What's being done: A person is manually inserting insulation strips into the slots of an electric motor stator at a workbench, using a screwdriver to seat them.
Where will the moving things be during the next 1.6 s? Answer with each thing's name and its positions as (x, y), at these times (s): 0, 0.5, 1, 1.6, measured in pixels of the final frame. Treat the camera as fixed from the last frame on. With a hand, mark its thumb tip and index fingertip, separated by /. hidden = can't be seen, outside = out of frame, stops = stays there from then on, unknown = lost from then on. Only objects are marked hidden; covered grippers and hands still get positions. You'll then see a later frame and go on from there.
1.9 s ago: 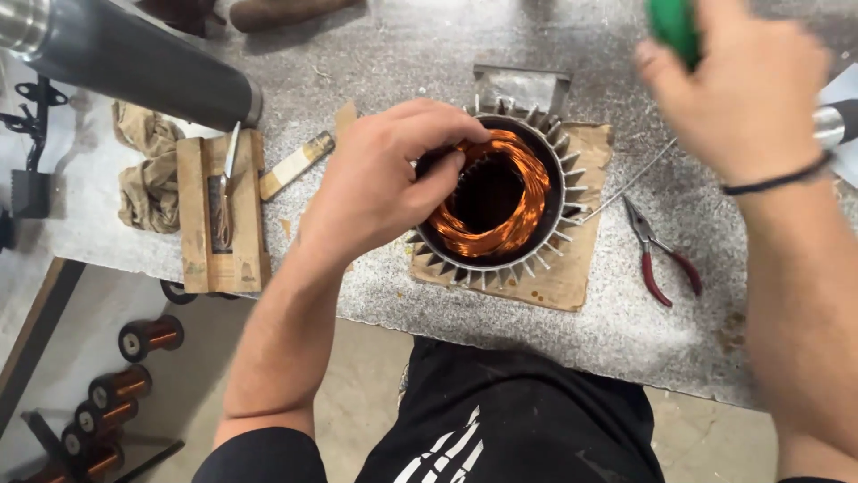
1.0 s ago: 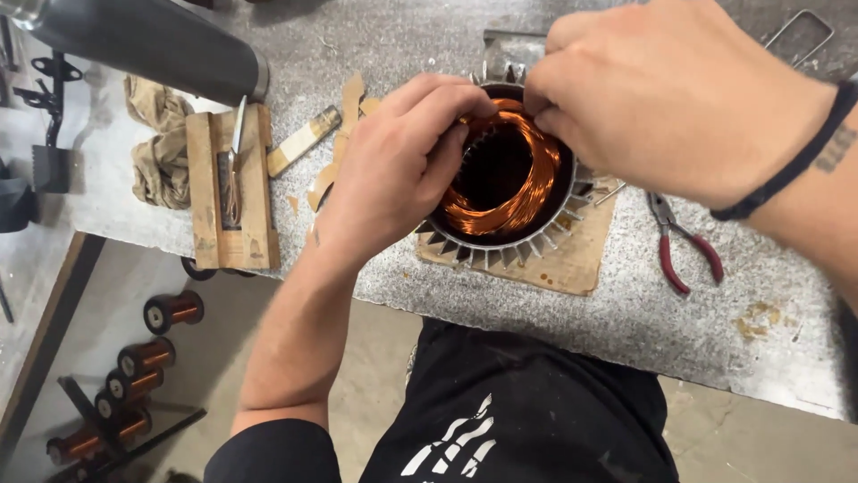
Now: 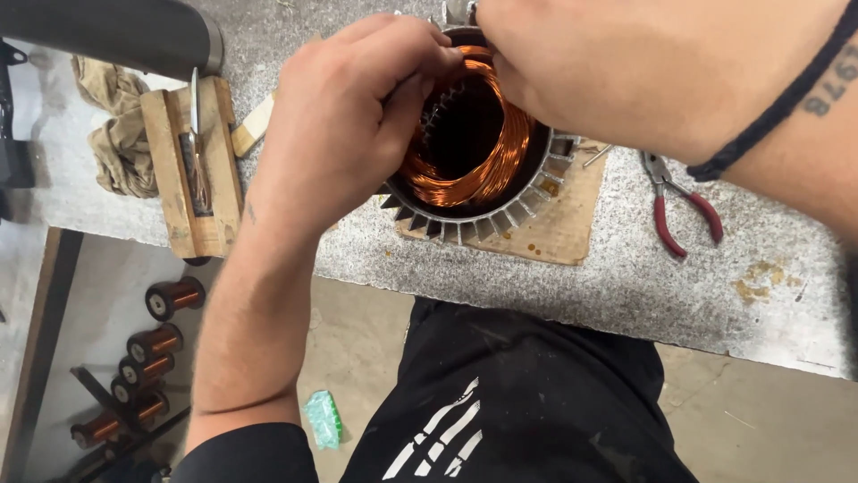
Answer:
motor stator with copper windings: (466, 137) (466, 140) (457, 138) (445, 150)
left hand: (416, 79)/(441, 74) (422, 75)/(437, 79) (397, 100)/(421, 63) (390, 133)/(372, 84)
right hand: (498, 33)/(572, 56) (490, 46)/(523, 54) (469, 75)/(505, 52) (466, 46)/(490, 79)

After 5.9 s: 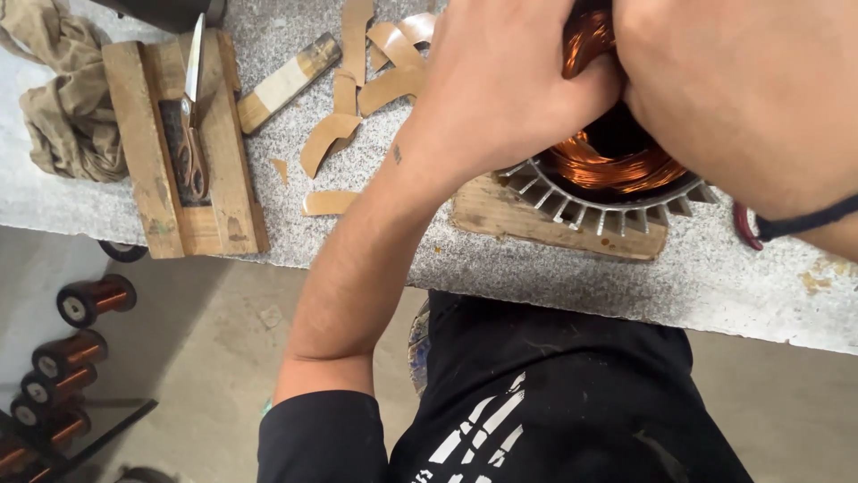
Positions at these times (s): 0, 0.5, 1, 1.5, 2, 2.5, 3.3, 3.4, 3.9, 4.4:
motor stator with copper windings: (614, 118) (618, 114) (643, 98) (624, 111) (616, 115) (634, 104) (661, 109) (656, 111) (652, 115) (637, 116)
left hand: (591, 60)/(562, 32) (582, 67)/(572, 29) (619, 57)/(629, 8) (607, 53)/(613, 28) (631, 50)/(628, 22) (624, 47)/outside (651, 79)/outside (632, 83)/outside (652, 118)/outside (586, 106)/outside

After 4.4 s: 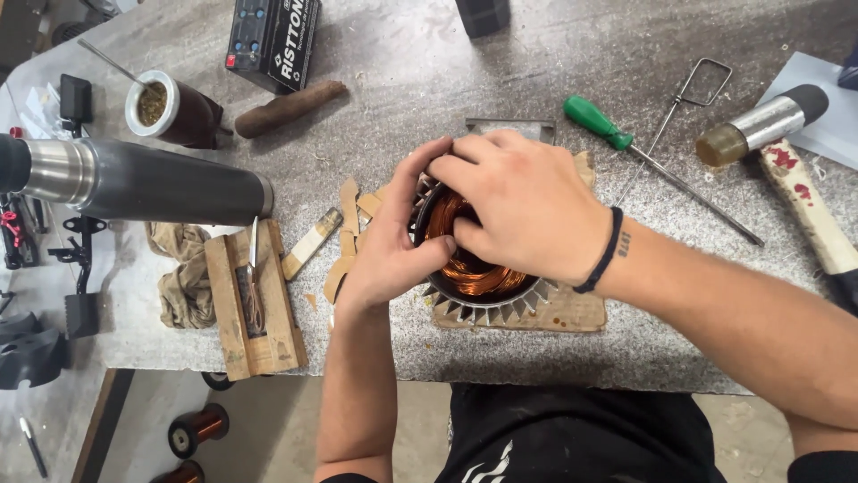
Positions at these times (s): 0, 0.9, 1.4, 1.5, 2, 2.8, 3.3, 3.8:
left hand: (440, 241)/(446, 142) (451, 211)/(445, 204) (454, 203)/(460, 201) (455, 204)/(461, 200) (462, 192)/(470, 150) (459, 209)/(454, 166) (394, 212)/(440, 162) (393, 277)/(402, 210)
right hand: (460, 218)/(442, 174) (476, 194)/(480, 193) (491, 189)/(495, 183) (491, 189)/(497, 183) (471, 186)/(450, 122) (470, 187)/(451, 134) (578, 193)/(543, 151) (533, 140)/(490, 137)

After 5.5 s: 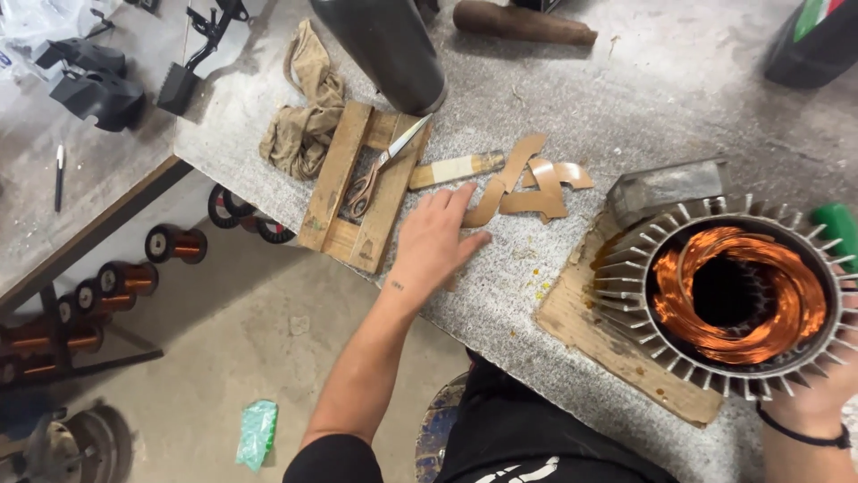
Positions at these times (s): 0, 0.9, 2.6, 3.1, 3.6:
curved tan insulation strip: (438, 263) (438, 263) (426, 283) (438, 278) (452, 272)
curved tan insulation strip: (487, 204) (505, 256) (434, 263) (445, 259) (456, 255)
curved tan insulation strip: (534, 204) (534, 204) (534, 204) (473, 202) (479, 213)
left hand: (483, 237)/(473, 187) (522, 312)/(507, 274) (439, 292)/(430, 250) (498, 249)/(477, 195) (486, 169)/(493, 160)
right hand: outside (838, 294)/(810, 274) unknown

